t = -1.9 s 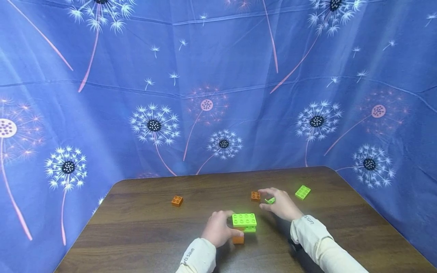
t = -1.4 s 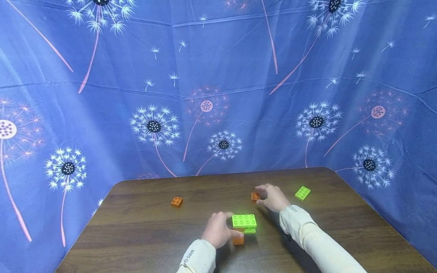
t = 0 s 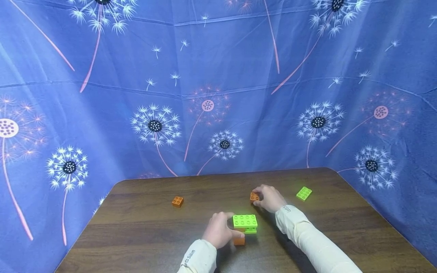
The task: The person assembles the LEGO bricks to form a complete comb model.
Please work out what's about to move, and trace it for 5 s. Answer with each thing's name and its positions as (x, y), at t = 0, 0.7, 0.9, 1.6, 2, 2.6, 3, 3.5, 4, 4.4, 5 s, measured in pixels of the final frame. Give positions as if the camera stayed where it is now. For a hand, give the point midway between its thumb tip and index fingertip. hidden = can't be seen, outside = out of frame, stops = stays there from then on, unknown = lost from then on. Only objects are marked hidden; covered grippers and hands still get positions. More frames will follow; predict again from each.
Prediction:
orange square brick: (254, 196) (252, 195) (250, 197) (240, 210) (240, 215) stops
right hand: (259, 200) (254, 199) (252, 201) (242, 216) (241, 220) (241, 222) (242, 223) (240, 224) (249, 221) (267, 213) (279, 204)

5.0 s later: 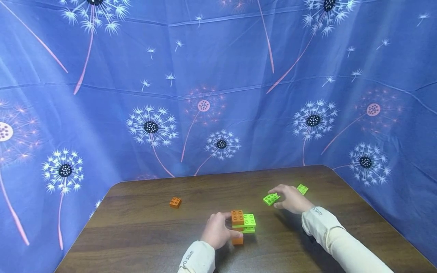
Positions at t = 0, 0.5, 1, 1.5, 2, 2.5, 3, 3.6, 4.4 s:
lime green flat brick: (271, 199) (271, 198) (270, 201) (271, 202) (270, 203) (269, 203) (260, 203) (251, 209) (244, 214)
right hand: (276, 202) (275, 202) (274, 204) (275, 206) (273, 206) (271, 205) (262, 205) (252, 212) (243, 218)

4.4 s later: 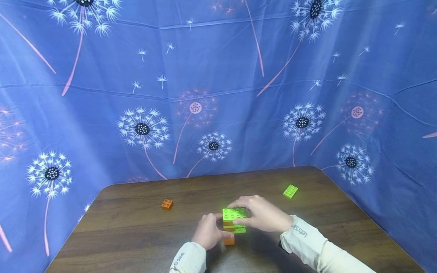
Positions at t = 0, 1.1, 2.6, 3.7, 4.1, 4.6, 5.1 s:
left hand: (236, 231) (236, 230) (236, 230) (182, 204) (171, 203) (170, 210) (170, 210)

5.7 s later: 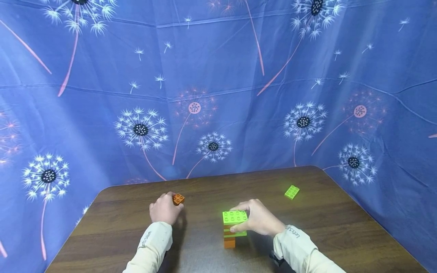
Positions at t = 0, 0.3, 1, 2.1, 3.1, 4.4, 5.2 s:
orange square brick: (178, 199) (192, 197) (218, 204) (230, 213) stops
left hand: (180, 202) (194, 201) (222, 208) (236, 216) stops
right hand: (233, 224) (233, 224) (233, 224) (233, 226) (233, 227) (284, 202) (296, 195)

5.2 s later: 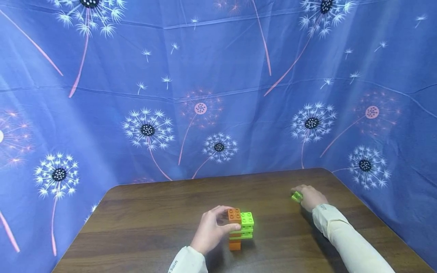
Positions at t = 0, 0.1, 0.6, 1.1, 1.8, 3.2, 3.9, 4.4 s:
lime green flat brick: (297, 196) (297, 197) (296, 197) (296, 199) (280, 198) (237, 208) stops
right hand: (304, 198) (303, 198) (303, 198) (298, 202) (281, 200) (234, 213) stops

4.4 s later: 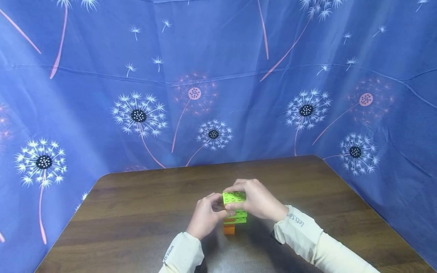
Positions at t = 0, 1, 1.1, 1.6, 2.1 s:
lime green flat brick: (240, 212) (239, 207) (239, 203) (237, 191) (236, 190)
orange square brick: (227, 208) (228, 198) (229, 195) (228, 183) (227, 181)
lime green flat brick: (234, 197) (236, 189) (236, 186) (233, 175) (231, 174)
orange and green brick stack: (233, 222) (233, 214) (233, 210) (232, 199) (231, 196)
left hand: (237, 209) (237, 202) (236, 198) (233, 186) (232, 183)
right hand: (229, 203) (235, 195) (235, 192) (234, 181) (232, 179)

